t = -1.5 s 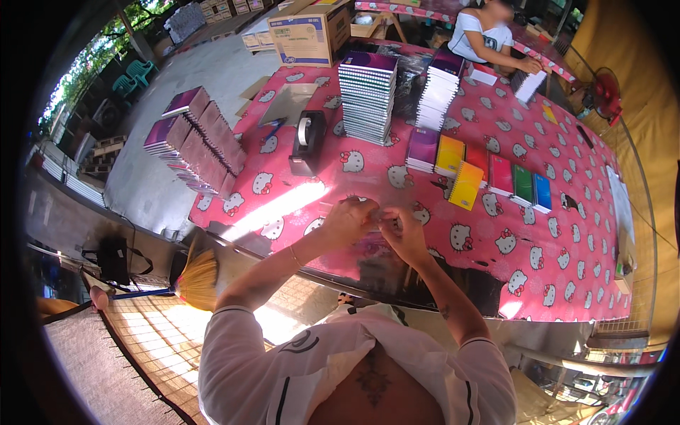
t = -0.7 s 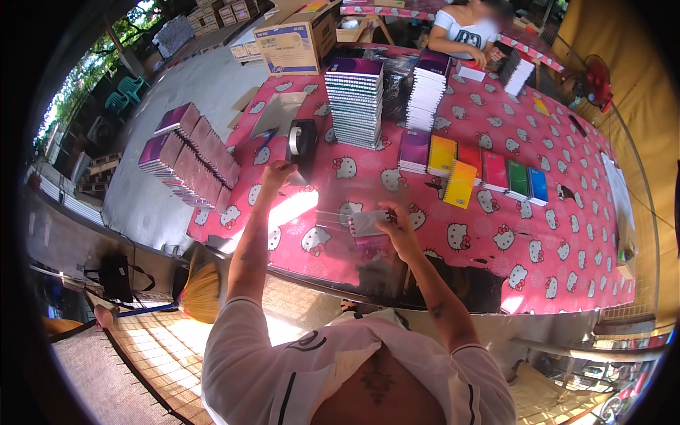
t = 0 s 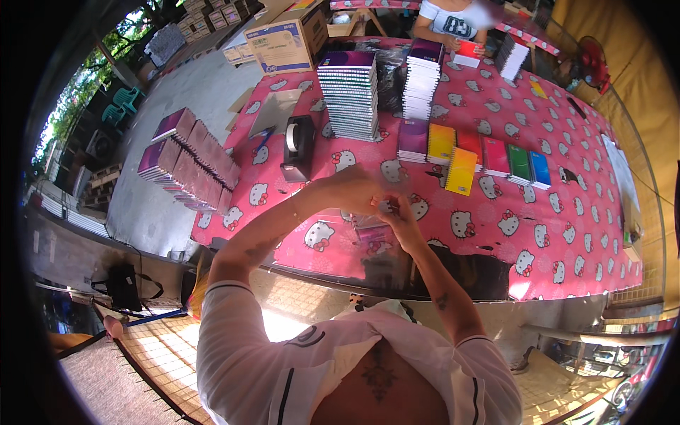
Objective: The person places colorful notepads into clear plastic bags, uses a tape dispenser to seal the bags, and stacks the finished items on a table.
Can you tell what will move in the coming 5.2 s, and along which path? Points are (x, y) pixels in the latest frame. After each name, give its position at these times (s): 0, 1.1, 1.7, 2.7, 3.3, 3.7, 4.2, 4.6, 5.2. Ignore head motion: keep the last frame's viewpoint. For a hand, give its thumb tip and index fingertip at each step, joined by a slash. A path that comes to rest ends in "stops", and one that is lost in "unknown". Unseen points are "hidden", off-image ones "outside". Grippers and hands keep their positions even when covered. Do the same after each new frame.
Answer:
wrapped pack of notepads with purple cover: (372, 229) (257, 228) (210, 228) stops
yellow spiral notepad: (461, 171) (461, 171) (461, 171) (461, 171) (498, 201) (502, 239) hidden hidden hidden
left hand: (369, 210)/(367, 201) (256, 238)/(244, 236) (263, 205)/(241, 206) (509, 219)/(501, 209) (487, 212)/(487, 192) (463, 165)/(468, 154) (447, 169)/(453, 156) (498, 215)/(503, 200) (521, 218)/(508, 214)
right hand: (377, 214)/(381, 193) (369, 240)/(370, 208) (475, 225)/(488, 203) (518, 190)/(517, 179) (513, 244)/(514, 235) (482, 206)/(483, 191) (509, 239)/(522, 226) (515, 187)/(519, 171) (515, 232)/(510, 222)

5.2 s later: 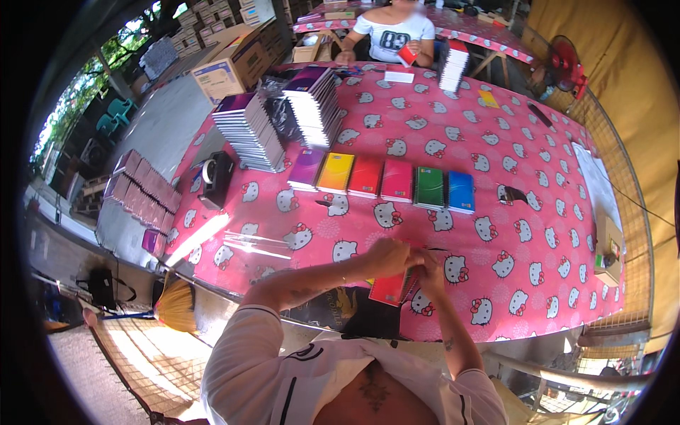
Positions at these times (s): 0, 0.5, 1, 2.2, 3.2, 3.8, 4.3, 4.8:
bundle of notepads with blue and purple covers: (393, 282) (396, 276) (397, 277) (350, 283) (243, 246) (280, 251) stops
clear plastic wrapper: hidden hidden hidden (244, 263) (264, 263) (281, 266) (282, 264) (282, 249)
left hand: (415, 252)/(403, 246) (300, 168)/(287, 163) (403, 258)/(412, 243) (351, 298)/(351, 261) (236, 237)/(240, 240) (270, 239)/(266, 243) (249, 243)/(251, 239) (274, 227)/(276, 224)
right hand: (422, 264)/(412, 254) (408, 275)/(423, 261) (423, 264)/(420, 261) (335, 295)/(368, 268) (285, 276)/(290, 242) (301, 264)/(310, 245) (321, 271)/(324, 270) (259, 279)/(261, 261)

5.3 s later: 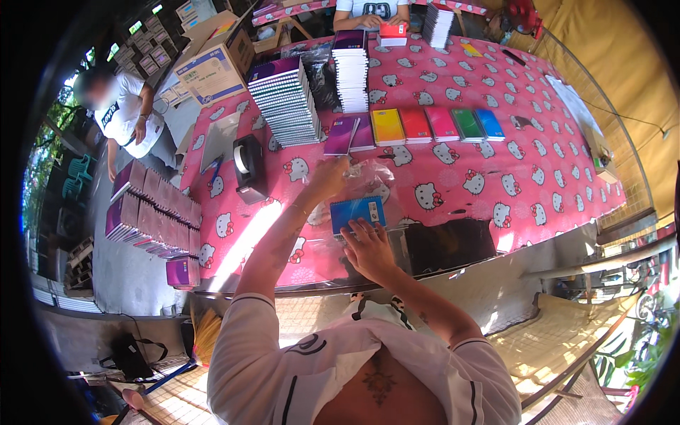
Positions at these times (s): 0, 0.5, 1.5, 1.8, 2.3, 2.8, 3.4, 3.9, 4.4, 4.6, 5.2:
bundle of notepads with blue and purple covers: (358, 216) (358, 216) (364, 212) (357, 217) (357, 218) (355, 217) (359, 210) (348, 213) (346, 213) (337, 217) (351, 219)
clear plastic wrapper: (356, 193) (354, 195) (362, 211) (355, 216) (357, 217) (355, 216) (359, 210) (346, 211) (345, 211) (336, 216) (350, 213)
left hand: (345, 176)/(346, 170) (350, 214)/(353, 209) (351, 233)/(340, 217) (244, 189)/(243, 188) (243, 209)/(246, 209) (352, 222)/(345, 228) (356, 227)/(355, 213) (246, 198)/(242, 198) (281, 207)/(282, 204) (324, 206)/(330, 194) (356, 196)/(352, 170)
right hand: (350, 250)/(346, 231) (346, 249)/(342, 229) (373, 236)/(367, 219) (372, 237)/(367, 222) (371, 238)/(366, 224) (368, 239)/(365, 225) (359, 181)/(357, 185) (358, 215)/(356, 203) (341, 221)/(338, 202) (332, 221)/(330, 204) (354, 209)/(348, 186)

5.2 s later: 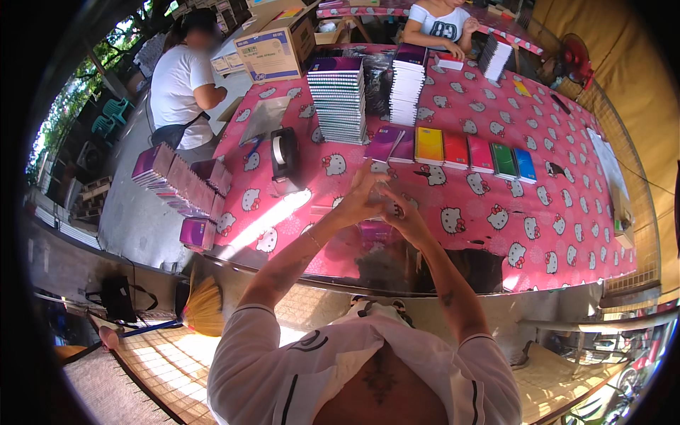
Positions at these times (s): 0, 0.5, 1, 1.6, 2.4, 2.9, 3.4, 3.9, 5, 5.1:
left hand: (386, 203)/(388, 178) (369, 227)/(374, 203) (373, 203)/(373, 183) (281, 176)/(280, 177) (370, 198)/(370, 196) (381, 233)/(366, 205) (304, 179)/(302, 170) (270, 189)/(271, 187) (394, 208)/(399, 173) (390, 200)/(382, 167)
right hand: (382, 215)/(381, 192) (382, 223)/(380, 206) (386, 211)/(388, 190) (388, 208)/(390, 192) (385, 207)/(390, 189) (401, 228)/(383, 220) (411, 204)/(415, 191) (371, 233)/(377, 219) (388, 223)/(391, 198) (392, 218)/(397, 191)

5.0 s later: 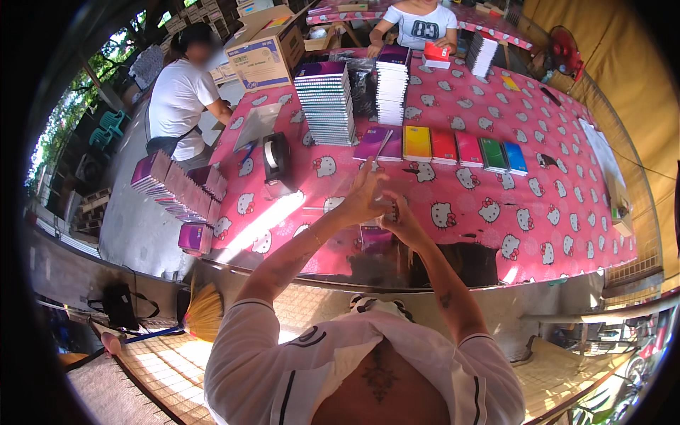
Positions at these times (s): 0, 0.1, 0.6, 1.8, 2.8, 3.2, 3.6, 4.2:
bundle of notepads with blue and purple covers: (376, 228) (377, 226) (378, 234) (372, 224) (373, 218) (183, 239) (181, 235) (206, 223)
clear plastic wrapper: (376, 222) (377, 216) (378, 230) (372, 222) (373, 218) (183, 239) (181, 235) (206, 223)
left hand: (385, 206)/(388, 171) (381, 197)/(372, 166) (370, 231)/(376, 214) (266, 190)/(267, 190) (367, 238)/(347, 215) (171, 242)/(182, 248) (183, 227)/(173, 241) (480, 170)/(480, 151)
right hand: (379, 220)/(382, 196) (383, 215)/(388, 189) (384, 232)/(384, 206) (384, 214)/(379, 193) (371, 289)/(364, 303) (393, 423)/(351, 400) (599, 228)/(597, 219) (521, 182)/(521, 172)

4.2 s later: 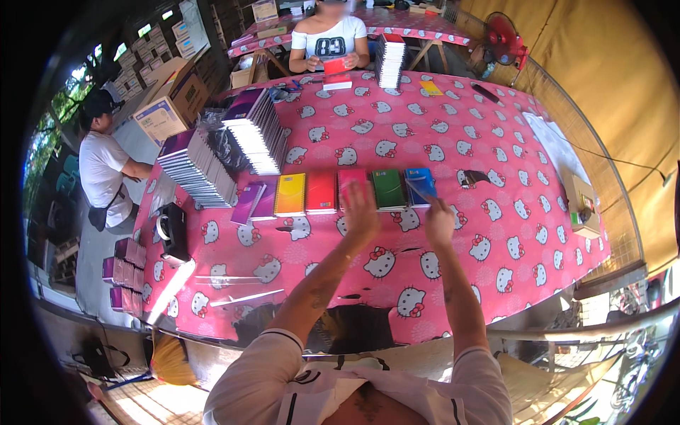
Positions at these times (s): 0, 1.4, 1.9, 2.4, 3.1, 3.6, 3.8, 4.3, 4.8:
bundle of colorful notepads: hidden (367, 278) (371, 282) (366, 280) (368, 276) (379, 274) (375, 275) (382, 276) (366, 282)
purple spiral notepad: (249, 203) (249, 203) (249, 203) (249, 203) (249, 203) (246, 200) (243, 201) (382, 279) (371, 294)
left hand: (373, 208)/(368, 186) (357, 205)/(358, 196) (376, 250)/(368, 238) (312, 240)/(318, 229) (352, 288)/(345, 267) (267, 206)/(257, 193) (244, 206)/(241, 197) (365, 268)/(359, 245) (357, 291)/(352, 260)
right hand: (431, 212)/(430, 199) (398, 211)/(390, 198) (412, 228)/(407, 211) (393, 273)/(388, 269) (392, 274)/(402, 260) (389, 277)/(402, 257) (394, 274)/(408, 256) (394, 268)/(406, 262) (366, 289)/(378, 261)

